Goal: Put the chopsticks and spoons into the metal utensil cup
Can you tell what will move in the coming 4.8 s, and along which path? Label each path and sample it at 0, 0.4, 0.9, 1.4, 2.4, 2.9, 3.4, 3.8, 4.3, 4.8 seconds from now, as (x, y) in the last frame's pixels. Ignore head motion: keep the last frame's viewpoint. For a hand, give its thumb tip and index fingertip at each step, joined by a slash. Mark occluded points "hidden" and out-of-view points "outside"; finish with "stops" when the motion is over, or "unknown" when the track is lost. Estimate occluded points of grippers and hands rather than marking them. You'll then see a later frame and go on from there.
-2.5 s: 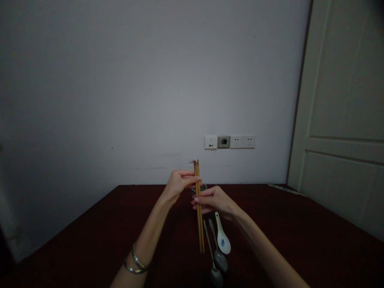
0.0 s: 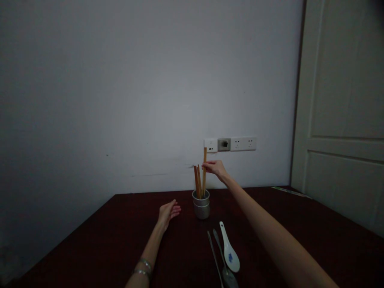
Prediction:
pair of wooden chopsticks: (205, 173) (204, 180) (202, 184) stops
left hand: (176, 200)/(177, 204) (177, 201)/(178, 205) (177, 201)/(178, 205) (177, 202)/(178, 206) (177, 202)/(178, 206) (178, 202)/(179, 207) (179, 204)/(179, 209) (181, 206)/(181, 213) (204, 242)/(203, 246) (215, 254)/(211, 258)
right hand: (202, 165)/(204, 165) (202, 176)/(203, 176) (200, 181)/(201, 181) (200, 183)/(201, 182) (201, 183)/(202, 182) (234, 207)/(232, 203) (237, 224)/(238, 215) stops

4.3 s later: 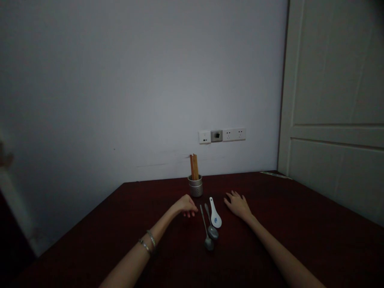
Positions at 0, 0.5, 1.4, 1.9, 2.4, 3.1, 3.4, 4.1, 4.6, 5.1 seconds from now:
slender metal spoon: (205, 229) (206, 228) (207, 229) (207, 230) (205, 230) (202, 205) (202, 202) (206, 177) (194, 172) (196, 178)
left hand: (197, 211)/(195, 214) (204, 219)/(201, 221) (204, 217)/(203, 220) (205, 219)/(204, 218) (205, 220)/(204, 220) (201, 191)/(201, 194) (203, 188)/(203, 188) (215, 181)/(219, 186) (195, 171)/(196, 173) (196, 172)/(198, 175)
right hand: (225, 199)/(227, 194) (226, 199)/(227, 194) (226, 199)/(227, 194) (226, 199)/(228, 194) (226, 199)/(227, 194) (211, 174)/(209, 173) (199, 176)/(200, 174) (215, 161)/(217, 162) (206, 173)/(209, 175) (196, 193)/(199, 193)

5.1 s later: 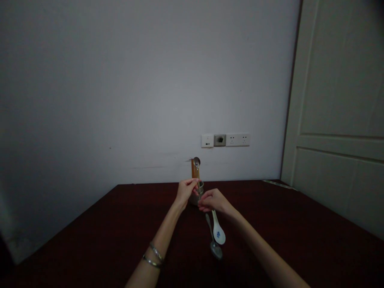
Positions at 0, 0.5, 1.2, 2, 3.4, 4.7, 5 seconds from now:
slender metal spoon: (199, 185) (197, 187) (188, 172) (192, 174) (192, 179) stops
left hand: (199, 179)/(201, 182) (199, 179)/(199, 181) (190, 166)/(189, 168) (192, 169)/(192, 171) (192, 179)/(192, 180) stops
right hand: (198, 202)/(201, 203) (195, 208)/(199, 206) (230, 191)/(230, 193) (236, 197)/(234, 199) stops

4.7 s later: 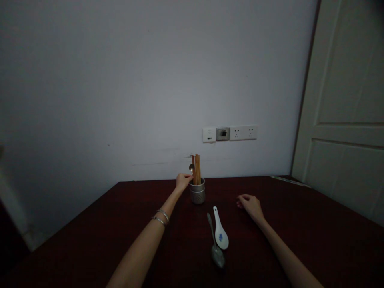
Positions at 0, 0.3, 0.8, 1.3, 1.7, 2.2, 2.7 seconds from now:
left hand: (193, 177)/(193, 177) (192, 176)/(192, 177) (183, 170)/(184, 173) (206, 224)/(212, 223) (208, 232)/(215, 230) (208, 234)/(217, 233) unknown

